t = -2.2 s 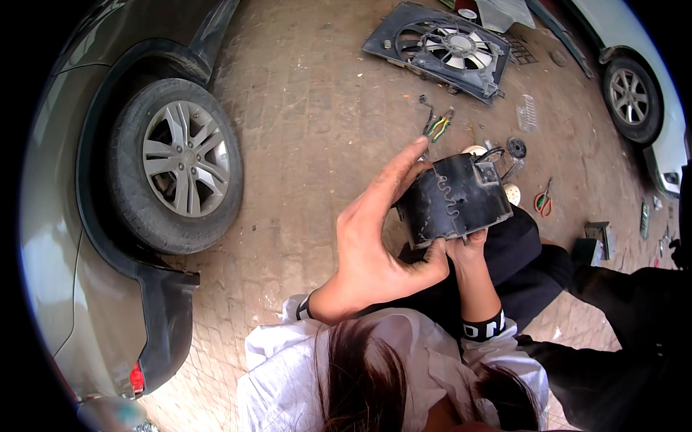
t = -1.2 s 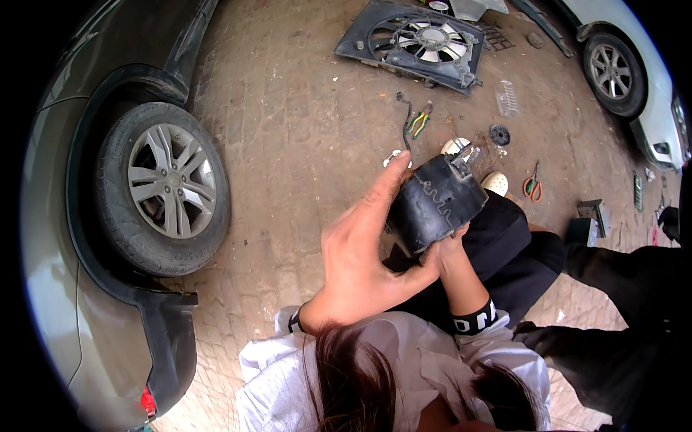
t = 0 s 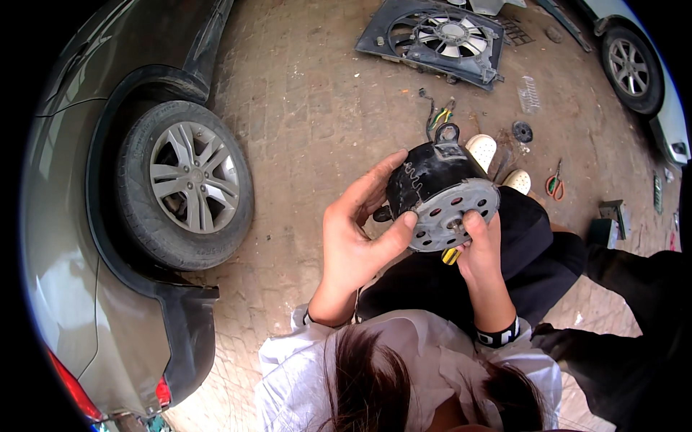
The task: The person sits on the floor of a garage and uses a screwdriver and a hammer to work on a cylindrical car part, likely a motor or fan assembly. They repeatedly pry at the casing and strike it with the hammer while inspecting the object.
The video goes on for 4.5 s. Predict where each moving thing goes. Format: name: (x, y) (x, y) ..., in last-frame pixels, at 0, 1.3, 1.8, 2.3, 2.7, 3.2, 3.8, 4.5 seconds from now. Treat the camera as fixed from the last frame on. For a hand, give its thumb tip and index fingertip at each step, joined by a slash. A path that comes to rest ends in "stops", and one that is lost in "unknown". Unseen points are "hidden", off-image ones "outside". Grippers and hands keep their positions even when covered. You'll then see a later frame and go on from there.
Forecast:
black cylindrical fan motor: (441, 195) (444, 192) (447, 193) (434, 193) (442, 199) (447, 203) (458, 209) (463, 218)
yellow and black screwdriver: (453, 253) (456, 258) (459, 259) (477, 246) (471, 254) (475, 256) (456, 258) (462, 259)
left hand: (411, 216)/(396, 158) (409, 211)/(399, 152) (402, 199)/(397, 151) (374, 181)/(392, 150) (383, 204)/(393, 157) (396, 208)/(403, 156) (424, 254)/(426, 184) (459, 265)/(431, 173)
right hand: (466, 213)/(460, 185) (479, 189)/(454, 183) (474, 197)/(457, 190) (470, 215)/(466, 194) (477, 222)/(471, 189) (483, 230)/(480, 193) (521, 233)/(472, 197) (517, 253)/(472, 194)

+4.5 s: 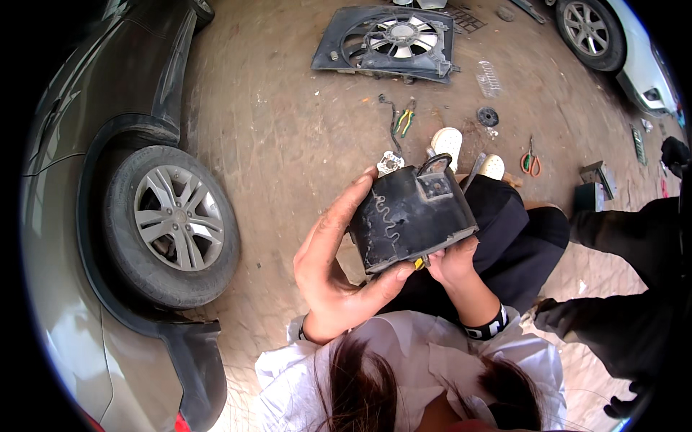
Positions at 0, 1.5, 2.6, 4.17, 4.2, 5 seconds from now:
black cylindrical fan motor: (412, 217) (404, 211) (485, 128) (464, 157) stops
yellow and black screwdriver: (425, 256) (438, 248) (500, 154) (477, 175) (475, 175) (482, 179)
left hand: (411, 263)/(362, 182) (369, 308)/(380, 98) (486, 101)/(476, 114) (456, 160)/(449, 163) (454, 159)/(448, 164) (456, 161)/(455, 150)
right hand: (476, 240)/(427, 190) (485, 205)/(411, 173) (505, 120)/(492, 132) (470, 176)/(471, 169) (468, 177)/(469, 170) (474, 168)/(469, 171)

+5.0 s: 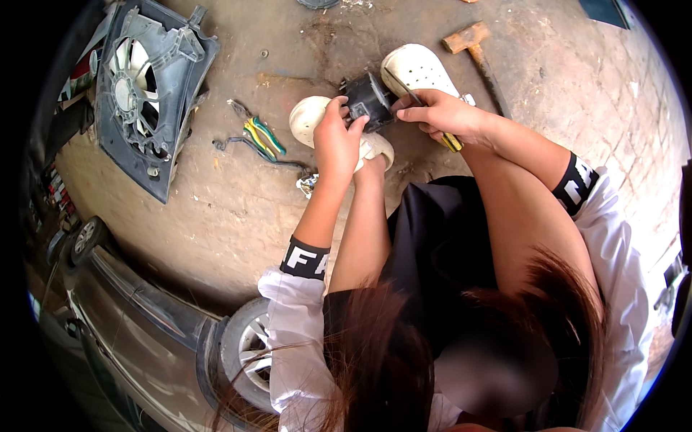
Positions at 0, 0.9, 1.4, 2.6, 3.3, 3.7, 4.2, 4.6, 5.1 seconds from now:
black cylindrical fan motor: (368, 103) (380, 99) (382, 94) (379, 101) stops
yellow and black screwdriver: (425, 111) (434, 96) (442, 96) (423, 83) (412, 92) (414, 90) (420, 85) (421, 77) (421, 75)
left hand: (365, 118)/(345, 99) (355, 82)/(353, 82) (365, 81)/(348, 85) (366, 98)/(352, 98) (364, 95)/(353, 94) (364, 87)/(360, 75) stops
right hand: (399, 116)/(396, 115) (407, 109)/(402, 94) (417, 99)/(422, 90) (424, 84)/(416, 82) (415, 90)/(406, 93) (425, 89)/(413, 89) (425, 86)/(416, 87) (418, 82)/(412, 81) (422, 74)/(414, 80)

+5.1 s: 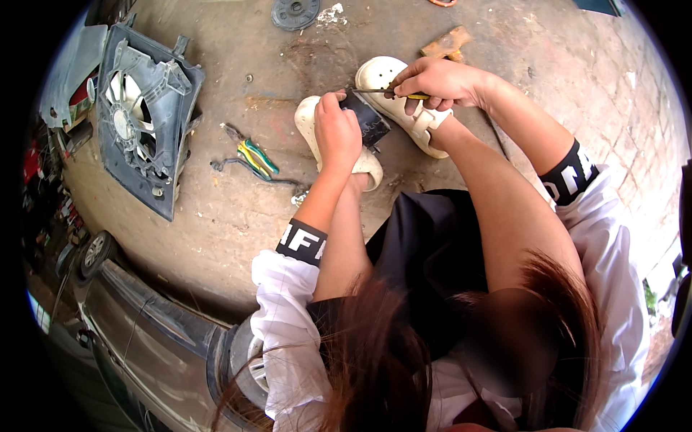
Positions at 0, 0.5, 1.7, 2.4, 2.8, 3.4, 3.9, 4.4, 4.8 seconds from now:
black cylindrical fan motor: (364, 118) (342, 120) stops
yellow and black screwdriver: (397, 92) (400, 84) (400, 81) stops
rusty hammer: (454, 55) (454, 55) (454, 55) (454, 55) (465, 73) (488, 62) (498, 69) (521, 89) (494, 82)
left hand: (343, 111)/(341, 98) (451, 111)/(454, 91) (452, 85)/(457, 67) (439, 72)/(442, 55) (437, 73)/(438, 54) (439, 83)/(441, 63) (439, 91)/(444, 69) (422, 81)/(426, 57) (422, 79)/(425, 58)
right hand: (397, 91)/(391, 97) (399, 81)/(394, 85) (405, 77)/(402, 81) (421, 27)/(419, 39) (463, 81)/(481, 70) (488, 72)/(490, 71) (495, 73)/(495, 82) (530, 91)/(520, 115) (518, 86)/(512, 113)

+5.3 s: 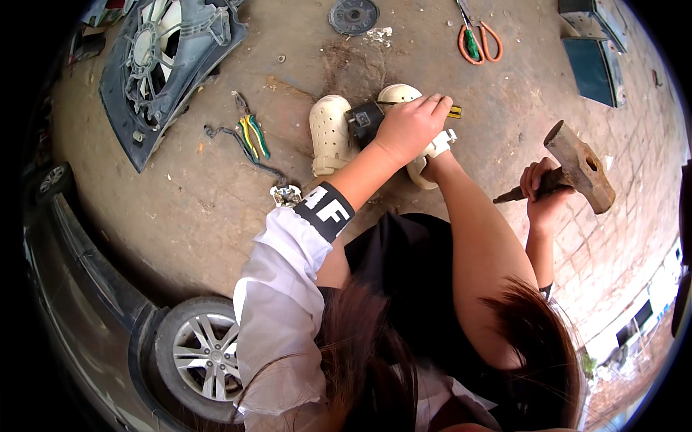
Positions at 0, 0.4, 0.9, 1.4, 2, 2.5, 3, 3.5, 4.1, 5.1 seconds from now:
black cylindrical fan motor: (365, 122) (365, 122) (365, 122) (365, 122) (365, 122) (379, 127) (371, 136) (367, 139) (366, 132) (372, 120)
yellow and black screwdriver: (419, 108) (414, 103) (417, 104) (416, 98) (404, 106) (348, 139) (340, 153) (330, 149) (339, 142) (333, 166)
rusty hammer: (562, 176) (566, 197) (550, 168) (576, 179) (505, 142) (512, 149) (504, 145) (498, 137) stops
left hand: (437, 116)/(445, 99) (436, 111)/(441, 92) (433, 112)/(440, 93) (432, 108)/(438, 89) (426, 115)/(433, 94) (384, 150)/(365, 106) (367, 145)/(345, 120) (352, 147)/(345, 121) (360, 130)/(344, 131) (352, 105)/(357, 132)
right hand: (578, 193)/(537, 185) (580, 214)/(537, 198) (559, 181)/(520, 174) (562, 186)/(528, 170) (509, 147)/(497, 164) (508, 153)/(498, 175) (491, 161)/(502, 164) (491, 151)/(500, 158) (366, 162)/(389, 138) (364, 130)/(399, 142)

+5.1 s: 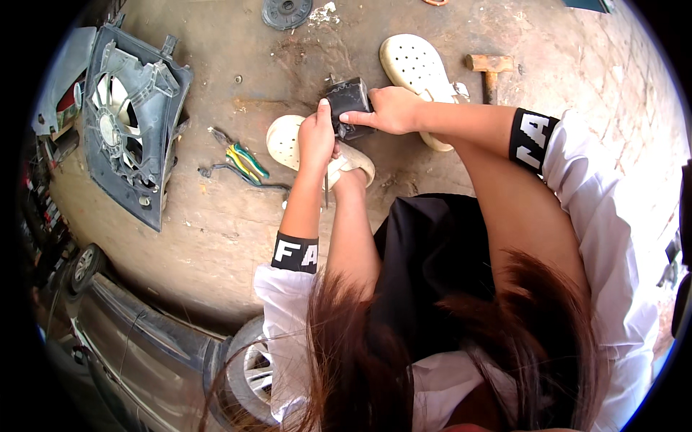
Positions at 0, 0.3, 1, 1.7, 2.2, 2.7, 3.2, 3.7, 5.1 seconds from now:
black cylindrical fan motor: (348, 108) (376, 93) (387, 92) (387, 96) (390, 94) (388, 95) (388, 96) (390, 94) (376, 102)
yellow and black screwdriver: (328, 167) (361, 106) hidden hidden hidden hidden hidden hidden (355, 129)
left hand: (322, 100)/(339, 123) (370, 98)/(358, 116) (403, 117)/(367, 100) (406, 128)/(376, 114) (408, 127)/(374, 106) (408, 126)/(371, 104) (407, 127)/(369, 105) (410, 125)/(371, 104) (386, 122)/(365, 106)
right hand: (343, 122)/(387, 118) (374, 112)/(390, 100) (404, 123)/(396, 89) (409, 127)/(399, 98) (410, 119)/(401, 89) (410, 121)/(398, 89) (408, 122)/(397, 89) (410, 119)/(398, 87) (402, 127)/(404, 93)

